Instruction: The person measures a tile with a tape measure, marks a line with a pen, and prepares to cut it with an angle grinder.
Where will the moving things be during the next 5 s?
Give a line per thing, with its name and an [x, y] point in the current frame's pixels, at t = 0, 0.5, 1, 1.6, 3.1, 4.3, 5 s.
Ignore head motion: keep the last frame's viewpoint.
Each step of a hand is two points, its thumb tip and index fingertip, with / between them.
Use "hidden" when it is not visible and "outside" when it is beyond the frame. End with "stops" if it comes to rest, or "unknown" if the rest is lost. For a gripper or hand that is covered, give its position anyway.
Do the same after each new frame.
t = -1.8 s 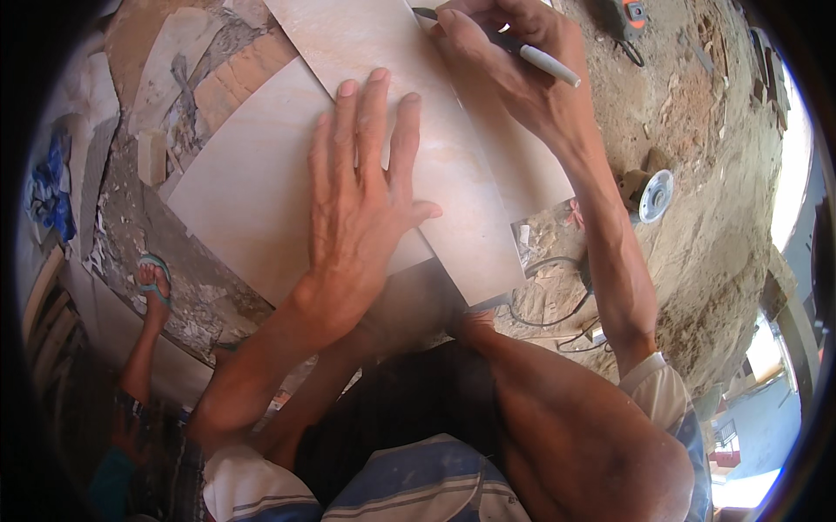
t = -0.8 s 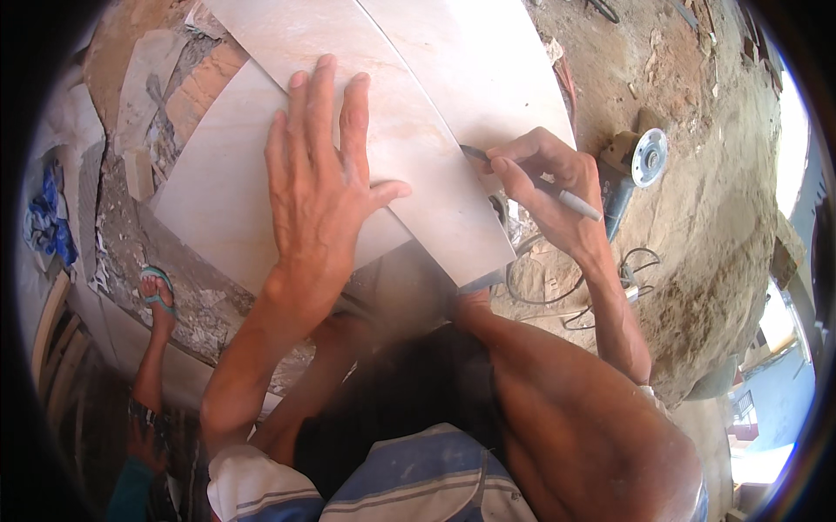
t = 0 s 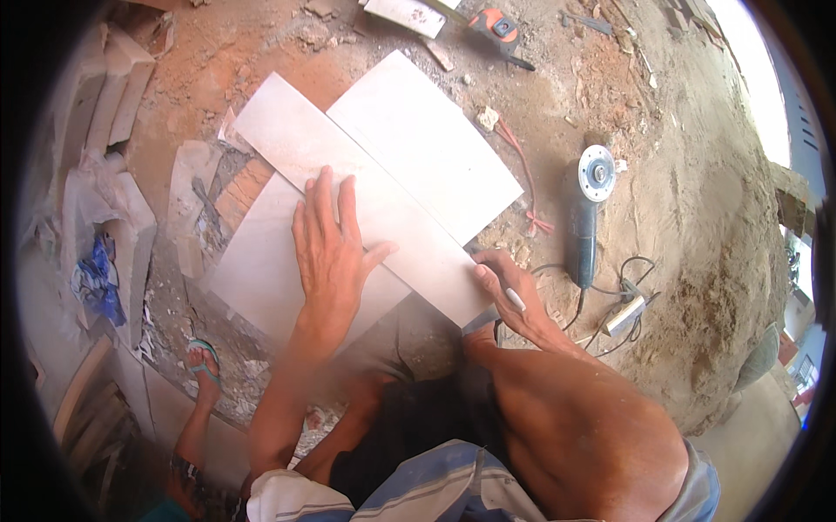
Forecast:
grey and black marker pen: [506, 290] [531, 272] [618, 82] [615, 32] [549, 219] hidden outside
narrow white tile strip: [366, 202] [380, 190] outside outside outside stops
large white ceramic tile: [353, 241] [353, 241] [353, 241] [347, 227] [332, 195] [316, 195] [305, 211]
orange and black tape measure: [496, 27] [496, 27] [496, 27] [496, 27] [496, 27] [509, 25] outside
left hand: [389, 244]/[349, 180] [337, 185]/[303, 152] [163, 238]/[143, 192] [223, 320]/[220, 307] [178, 209]/[188, 207] [182, 189]/[176, 178] [179, 340]/[177, 321]
right hand: [480, 266]/[478, 267] [502, 252]/[495, 262] [601, 57]/[584, 76] [595, 17]/[603, 41] [511, 189]/[497, 193] [494, 45]/[503, 6] outside

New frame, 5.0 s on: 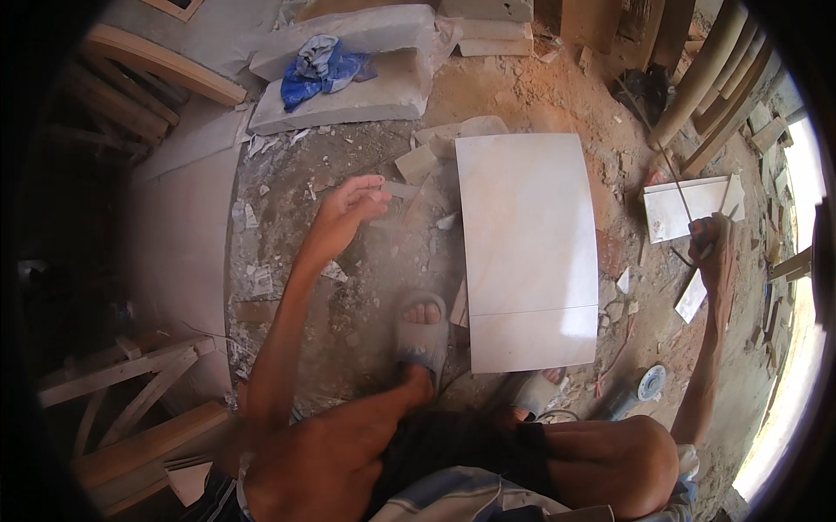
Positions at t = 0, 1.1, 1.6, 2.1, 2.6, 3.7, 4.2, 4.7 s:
grey and black marker pen: [725, 198] [657, 125] [655, 132] [648, 139] [637, 166] [524, 194] [631, 124] [629, 170]
orange and black tape measure: [703, 235] [634, 132] [634, 143] [628, 146] [618, 157] [486, 213] [423, 307] [403, 314]
left hand: [374, 192]/[377, 182] [438, 149]/[433, 142] [446, 150]/[440, 146] [444, 151]/[439, 148] [379, 132]/[377, 129] [466, 178]/[489, 187] [450, 279]/[464, 282] [427, 302]/[447, 299]
right hand: [695, 242]/[710, 216] [646, 151]/[640, 118] [642, 158]/[639, 129] [635, 159]/[635, 131] [619, 168]/[620, 136] [491, 198]/[513, 182] [602, 121]/[610, 90] [613, 163]/[609, 145]

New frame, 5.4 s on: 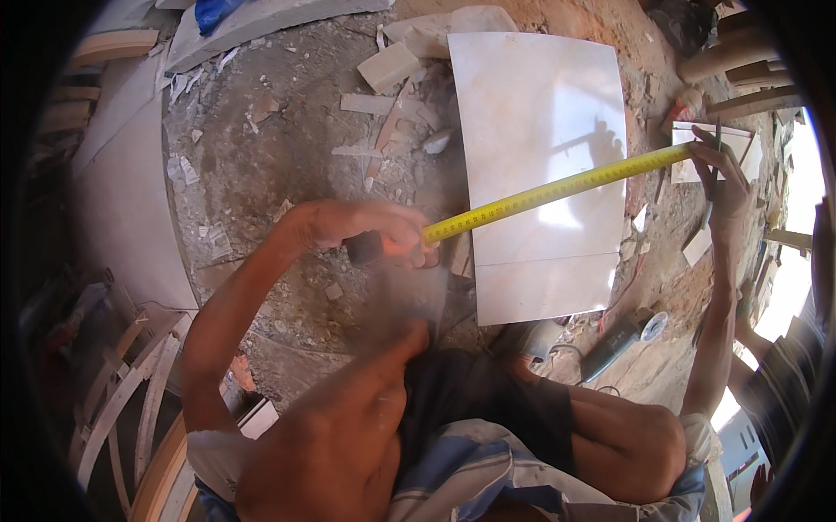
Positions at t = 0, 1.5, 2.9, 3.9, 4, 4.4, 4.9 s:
grey and black marker pen: [713, 176] [611, 79] [626, 84] [617, 80] [612, 78] [656, 86] [631, 75]
orange and black tape measure: [385, 245] [418, 76] [428, 66] [416, 64] [412, 65] [404, 67] [395, 60]
left hand: [413, 239]/[436, 240] [446, 56]/[437, 68] [423, 68]/[430, 61] [433, 49]/[430, 53] [436, 47]/[433, 51] [435, 46]/[427, 50] [426, 48]/[424, 51]
right hand: [695, 164]/[695, 143] [606, 82]/[590, 59] [619, 82]/[604, 54] [608, 78]/[595, 53] [604, 76]/[592, 52] [640, 55]/[645, 46] [610, 56]/[605, 50]

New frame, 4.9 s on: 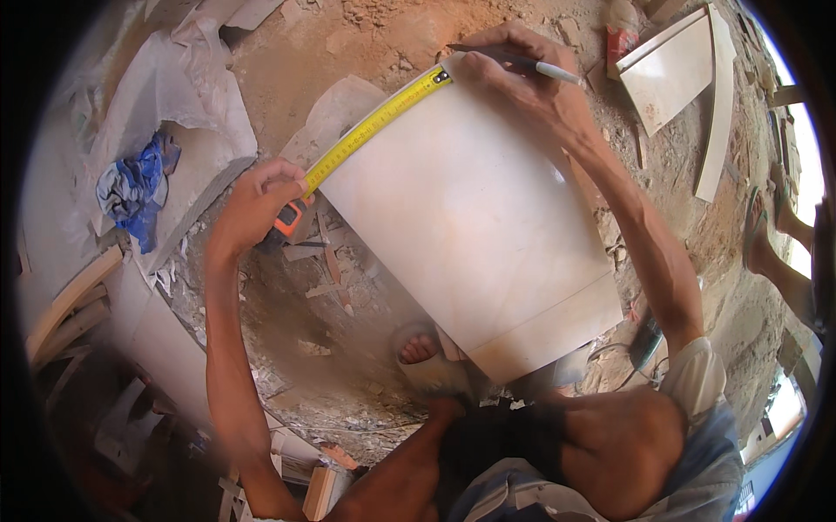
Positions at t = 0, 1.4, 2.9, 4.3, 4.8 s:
grey and black marker pen: [520, 61] [565, 97] hidden hidden [739, 360]
orange and black tape measure: [286, 218] [281, 216] [351, 326] [471, 412] [480, 410]
left hand: [302, 186]/[306, 185] [295, 187]/[297, 184] [369, 316]/[368, 307] [507, 393]/[501, 387] [508, 401]/[506, 390]
right hand: [477, 60]/[472, 49] [532, 74]/[520, 43] [728, 405]/[739, 388] unknown

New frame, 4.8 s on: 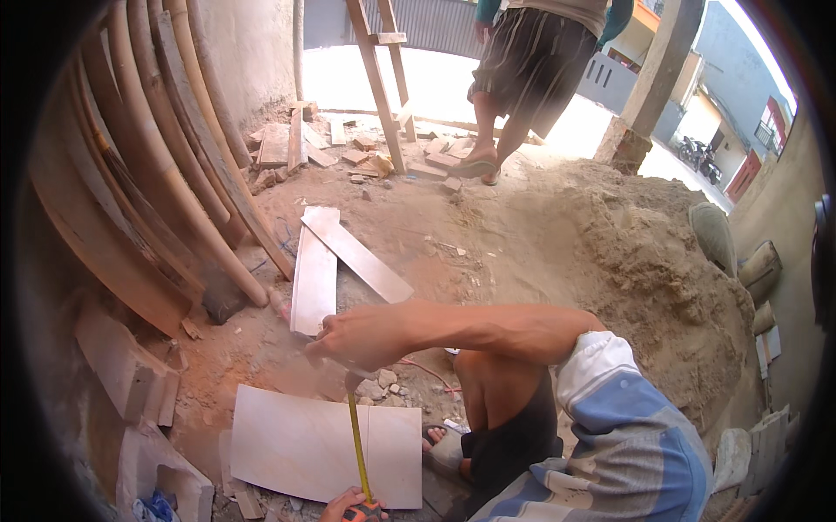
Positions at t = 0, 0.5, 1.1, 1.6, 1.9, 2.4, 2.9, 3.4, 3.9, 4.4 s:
grey and black marker pen: [342, 365] [336, 363] [331, 364] [345, 302] [253, 349] [252, 391] [253, 382] [229, 359] [243, 354] [245, 381]
orange and black tape measure: [362, 513] [357, 508] outside outside [256, 513] [253, 496] [253, 498] [255, 498] [250, 502] [246, 485]
left hand: [363, 497]/[371, 496] [357, 495]/[362, 492] [326, 505]/[331, 503] [253, 500]/[256, 501] [245, 493]/[247, 495] [246, 487]/[249, 489] [247, 492]/[245, 490] [244, 482]/[245, 484] [233, 472]/[239, 481] [236, 475]/[243, 483]
right hand: [350, 385]/[322, 362] [346, 375]/[341, 359] [325, 369]/[326, 349] [333, 304]/[320, 310] [271, 364]/[259, 365] [259, 399]/[241, 398] [242, 388]/[233, 381] [224, 357]/[227, 355] [234, 358]/[232, 357] [240, 390]/[233, 381]

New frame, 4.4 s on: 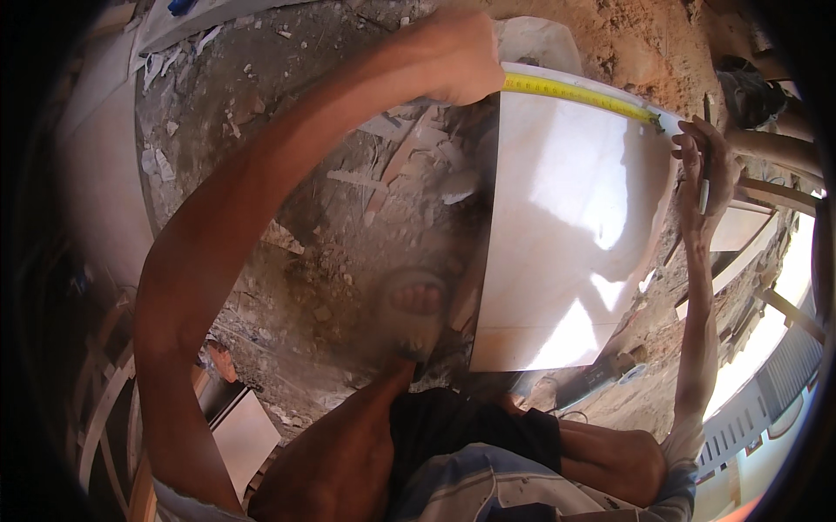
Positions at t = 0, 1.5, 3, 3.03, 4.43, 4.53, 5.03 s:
orange and black tape measure: [477, 89] [475, 92] [427, 97] [428, 94] [424, 84] [426, 86] [419, 85]
left hand: [504, 72]/[476, 76] [483, 71]/[475, 69] [465, 67]/[456, 67] [465, 66]/[456, 66] [465, 64]/[449, 65] stops
right hand: [690, 140]/[696, 119] [693, 143]/[692, 122] [682, 136]/[669, 135] [684, 135]/[667, 136] unknown

